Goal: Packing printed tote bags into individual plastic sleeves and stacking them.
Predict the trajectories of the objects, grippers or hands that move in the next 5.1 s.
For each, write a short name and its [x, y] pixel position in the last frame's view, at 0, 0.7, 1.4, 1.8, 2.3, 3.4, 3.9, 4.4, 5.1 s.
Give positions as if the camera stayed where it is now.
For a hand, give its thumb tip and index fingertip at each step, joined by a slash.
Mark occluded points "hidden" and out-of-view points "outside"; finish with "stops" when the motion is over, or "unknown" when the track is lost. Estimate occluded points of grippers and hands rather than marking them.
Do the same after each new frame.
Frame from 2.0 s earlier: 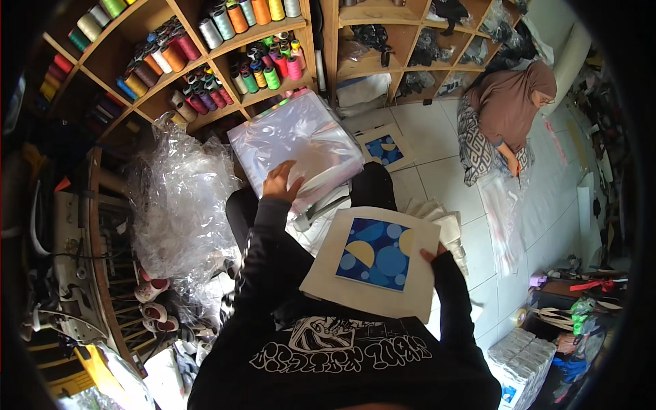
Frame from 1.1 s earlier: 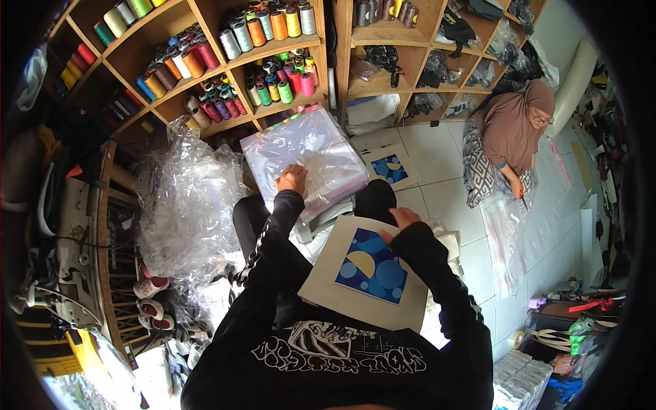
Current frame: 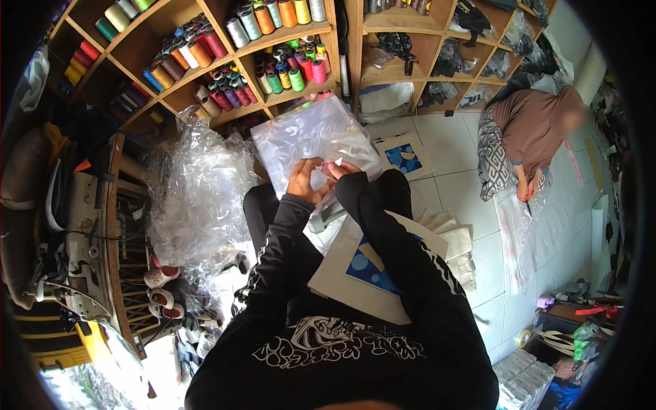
clear plastic sleeve: [315, 146] [314, 150] [299, 133] [304, 148] [318, 155] [313, 145] [314, 141] [315, 148] [308, 158]
left hand: [328, 180]/[321, 161] [306, 164]/[308, 165] [274, 155]/[232, 141] [295, 156]/[283, 134] [299, 164]/[297, 161] [308, 168]/[294, 153] [304, 178]/[309, 172] [292, 184]/[281, 171] [291, 207]/[283, 193]
right hand: [331, 165]/[328, 164] [329, 171]/[342, 179] [334, 128]/[350, 134] [315, 153]/[315, 151] [318, 206]/[315, 194] [297, 177]/[292, 155] [286, 162]/[281, 139] [292, 156]/[297, 145] [302, 127]/[315, 108]

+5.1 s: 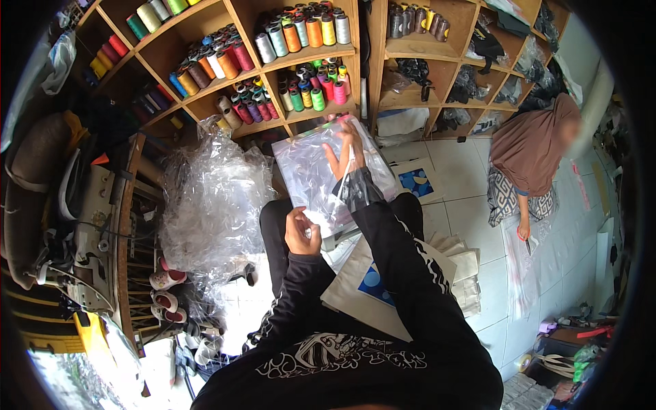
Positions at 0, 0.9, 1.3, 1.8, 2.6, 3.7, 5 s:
cream tote bag with blue print: [378, 285] [378, 285] [378, 285] [378, 285] [378, 285] [378, 285] [434, 257]
clear plastic sleeve: [330, 176] [333, 168] [346, 155] [351, 166] [336, 166] [335, 164] [342, 177]
left hand: [310, 223]/[303, 208] [331, 242]/[328, 232] [326, 229]/[327, 219] [347, 255]/[314, 225] [252, 148]/[270, 144] [331, 195]/[332, 180] [321, 173]/[318, 170]
right hand: [326, 146]/[340, 129] [322, 141]/[336, 118] [356, 119]/[346, 100] [327, 122]/[357, 83] [288, 185]/[304, 116] [297, 151]/[309, 110] [460, 299]/[459, 295]

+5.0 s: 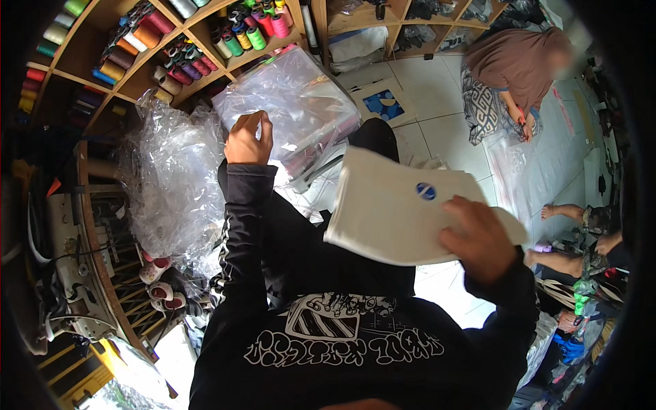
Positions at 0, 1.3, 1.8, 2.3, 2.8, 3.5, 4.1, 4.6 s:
cream tote bag with blue print: [415, 210] [382, 226] [380, 198] [362, 145] [345, 127] [362, 159] [387, 171] [406, 174]
clear plastic sleeve: [290, 115] [290, 113] [289, 111] [285, 107] [299, 101] [338, 100] [352, 109] [388, 105]
left hand: [264, 117]/[261, 114] [267, 130]/[270, 119] [275, 132]/[283, 113] [266, 143]/[286, 99] [307, 152]/[334, 133] [308, 164]/[296, 116] [323, 178]/[330, 157] [352, 182]/[352, 138]
right hand: [453, 245]/[451, 241] [390, 259]/[399, 223] [416, 213]/[407, 184] [374, 148]/[374, 121] [359, 138]/[366, 107] [395, 192]/[406, 178] [453, 179]/[445, 153] [437, 158]/[427, 121]

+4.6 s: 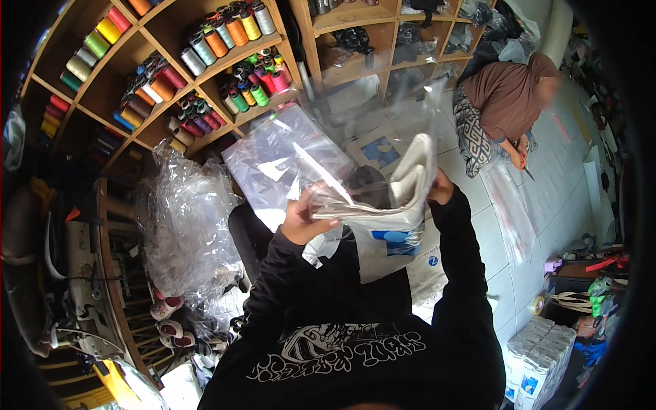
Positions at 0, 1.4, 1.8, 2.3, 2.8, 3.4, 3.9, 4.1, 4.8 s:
cream tote bag with blue print: [390, 213] [387, 222] [393, 203] [399, 189] [399, 202] [388, 219] [386, 228] [386, 227] [380, 229]
clear plastic sleeve: [367, 154] [378, 172] [393, 163] [396, 164] [399, 185] [387, 206] [385, 216] [384, 217] [379, 219]
left hand: [339, 224]/[336, 186] [340, 223]/[343, 211] [345, 212]/[348, 209] [338, 213]/[342, 199] [359, 221]/[357, 199] [333, 222]/[330, 218] [331, 233]/[330, 228] [332, 232]/[329, 227] [325, 247]/[324, 242]
right hand: [419, 196]/[408, 162] [426, 226]/[426, 205] [423, 226]/[420, 217] [425, 221]/[420, 215] [429, 229]/[422, 219] [421, 246]/[417, 239] [423, 253]/[419, 245] [424, 253]/[420, 243] [421, 276]/[425, 265]

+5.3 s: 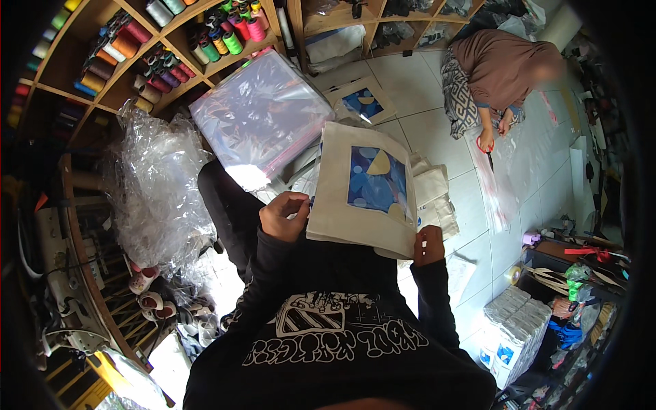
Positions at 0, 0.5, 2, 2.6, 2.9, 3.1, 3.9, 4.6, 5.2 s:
cream tote bag with blue print: [367, 187] [395, 192] [243, 41] [264, 100] [251, 101] [252, 109] [252, 97] stops
clear plastic sleeve: [367, 176] [391, 216] [240, 43] [260, 105] [246, 101] [247, 107] [253, 106] stops
left hand: [305, 203]/[304, 198] [290, 166]/[287, 146] [105, 59]/[111, 55] [128, 110]/[130, 103] [119, 109]/[123, 104] [131, 87]/[131, 88] [223, 181]/[209, 170] [308, 142]/[307, 132] [315, 135]/[313, 131]
right hand: [420, 235]/[420, 233] [506, 229]/[501, 235] outside [392, 21]/[397, 26] [392, 35]/[397, 41] [334, 10]/[343, 17] [328, 149]/[334, 144] [318, 135]/[313, 133] [317, 137]/[311, 132]

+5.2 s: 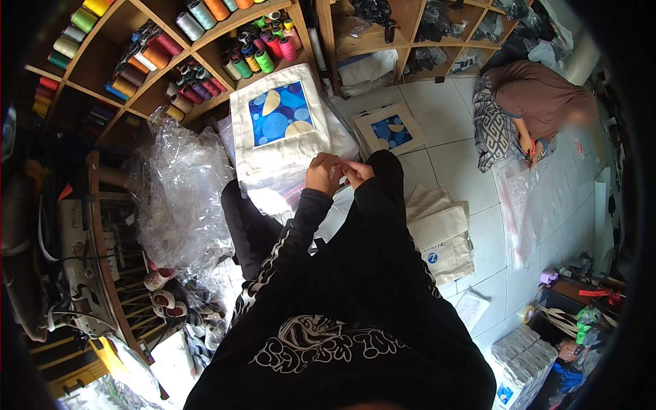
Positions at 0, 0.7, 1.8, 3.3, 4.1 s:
left hand: [338, 165]/[338, 161] [337, 166]/[335, 162] [337, 169]/[337, 164] [335, 171]/[335, 164] [154, 296]/[151, 297]

